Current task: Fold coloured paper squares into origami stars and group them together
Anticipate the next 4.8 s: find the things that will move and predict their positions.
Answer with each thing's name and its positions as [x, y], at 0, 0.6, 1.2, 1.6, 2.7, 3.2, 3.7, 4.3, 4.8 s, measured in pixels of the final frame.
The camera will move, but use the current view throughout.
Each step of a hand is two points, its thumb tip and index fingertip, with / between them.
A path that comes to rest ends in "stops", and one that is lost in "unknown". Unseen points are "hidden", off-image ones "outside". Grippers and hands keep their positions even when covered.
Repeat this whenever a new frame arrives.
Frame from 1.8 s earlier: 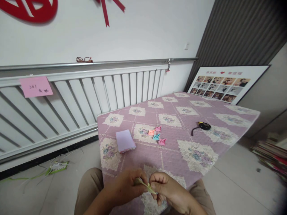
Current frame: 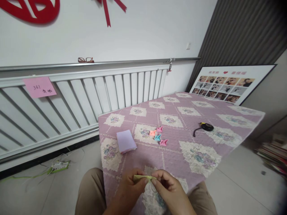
yellow paper square: [146, 178] [144, 178] [145, 179] [143, 184] [141, 177] [141, 176] [141, 176] [142, 177] [144, 180]
left hand: [148, 179]/[146, 182] [147, 178]/[146, 181] [149, 176]/[144, 181] [145, 170]/[143, 174] [139, 168]/[137, 173] [140, 168]/[139, 172] [143, 172]/[142, 177] [143, 175]/[142, 180] [147, 180]/[146, 185]
right hand: [149, 177]/[151, 180] [149, 176]/[150, 183] [150, 174]/[154, 184] [143, 178]/[147, 186] [146, 181]/[151, 191] [149, 180]/[153, 190] [149, 181]/[152, 191] [149, 182]/[149, 188] [149, 180]/[151, 188]

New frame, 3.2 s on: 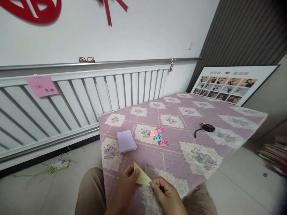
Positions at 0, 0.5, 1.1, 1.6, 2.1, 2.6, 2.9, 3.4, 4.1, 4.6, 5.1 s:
yellow paper square: [142, 177] [142, 177] [142, 178] [145, 180] [145, 181] [148, 190] stops
left hand: [141, 168]/[139, 173] [144, 173]/[143, 177] [143, 175]/[142, 180] [147, 181]/[146, 186] [147, 180]/[145, 183] [146, 183]/[148, 185] [145, 183]/[148, 185] [145, 184]/[148, 186] [145, 184]/[147, 186] [146, 185]/[148, 187] [145, 179]/[148, 185]
right hand: [150, 181]/[153, 191] [150, 182]/[152, 192] [149, 183]/[150, 189] [149, 180]/[151, 189] [148, 180]/[149, 189] [151, 183]/[149, 188] [150, 184]/[149, 188] [151, 185]/[149, 188] [149, 183]/[149, 188] [149, 184]/[150, 191] [151, 187]/[153, 194]

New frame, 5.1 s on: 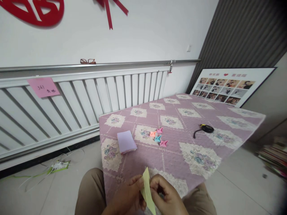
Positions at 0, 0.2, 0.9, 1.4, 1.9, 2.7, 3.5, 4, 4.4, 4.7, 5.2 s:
yellow paper square: [148, 191] [147, 191] [146, 190] [148, 186] [146, 183] [145, 184] [149, 181] [150, 184] [147, 182] [148, 188] [147, 188]
left hand: [145, 178]/[148, 185] [144, 178]/[147, 185] [141, 178]/[146, 173] [147, 189]/[142, 189] [143, 181]/[140, 181] [144, 180]/[141, 169] unknown
right hand: [150, 186]/[153, 193] [150, 188]/[149, 196] [152, 196]/[148, 200] [154, 190]/[159, 198] [151, 179]/[154, 189] [149, 175]/[149, 171] [153, 167]/[152, 177] [152, 170]/[151, 178] [150, 177]/[151, 181] [151, 184]/[153, 188] [155, 187]/[152, 188]

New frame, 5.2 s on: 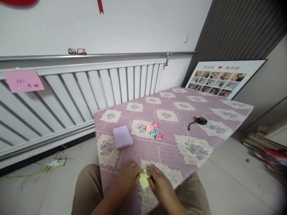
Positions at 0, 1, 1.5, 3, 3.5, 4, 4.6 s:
left hand: [138, 175]/[140, 176] [138, 179]/[137, 181] [137, 179]/[138, 181] [141, 187]/[141, 180] unknown
right hand: [151, 178]/[149, 180] [151, 179]/[151, 185] [152, 182]/[150, 185] unknown

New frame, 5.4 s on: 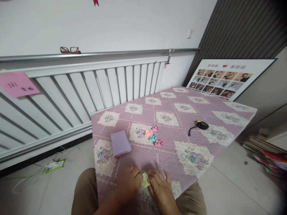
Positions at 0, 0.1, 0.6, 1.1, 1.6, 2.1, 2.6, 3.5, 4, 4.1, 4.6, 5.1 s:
left hand: [140, 179]/[140, 182] [141, 181]/[140, 183] [139, 189]/[139, 191] [136, 186]/[138, 188] [136, 183]/[137, 185] [136, 182]/[137, 185] [144, 189]/[144, 186] [138, 195]/[141, 188] [137, 195]/[140, 188] [137, 194]/[140, 188] [138, 185]/[139, 187] [138, 184]/[139, 186]
right hand: [153, 181]/[147, 181] [153, 180]/[148, 182] [154, 189]/[149, 189] [151, 185]/[152, 189] [150, 183]/[151, 188] [150, 183]/[151, 186] [155, 182]/[152, 180] [148, 199]/[143, 187] [155, 203]/[149, 190] [155, 201]/[150, 189] [149, 188]/[145, 183] [148, 184]/[145, 184]

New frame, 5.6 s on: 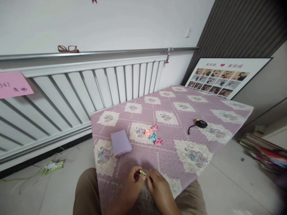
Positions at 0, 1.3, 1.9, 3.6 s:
yellow paper square: [143, 173] [146, 180] stops
left hand: [142, 177]/[143, 171] [142, 186]/[147, 178] [143, 183]/[142, 185] unknown
right hand: [149, 176]/[146, 179] [152, 187]/[147, 189] [148, 179]/[149, 185] [148, 172]/[148, 182]

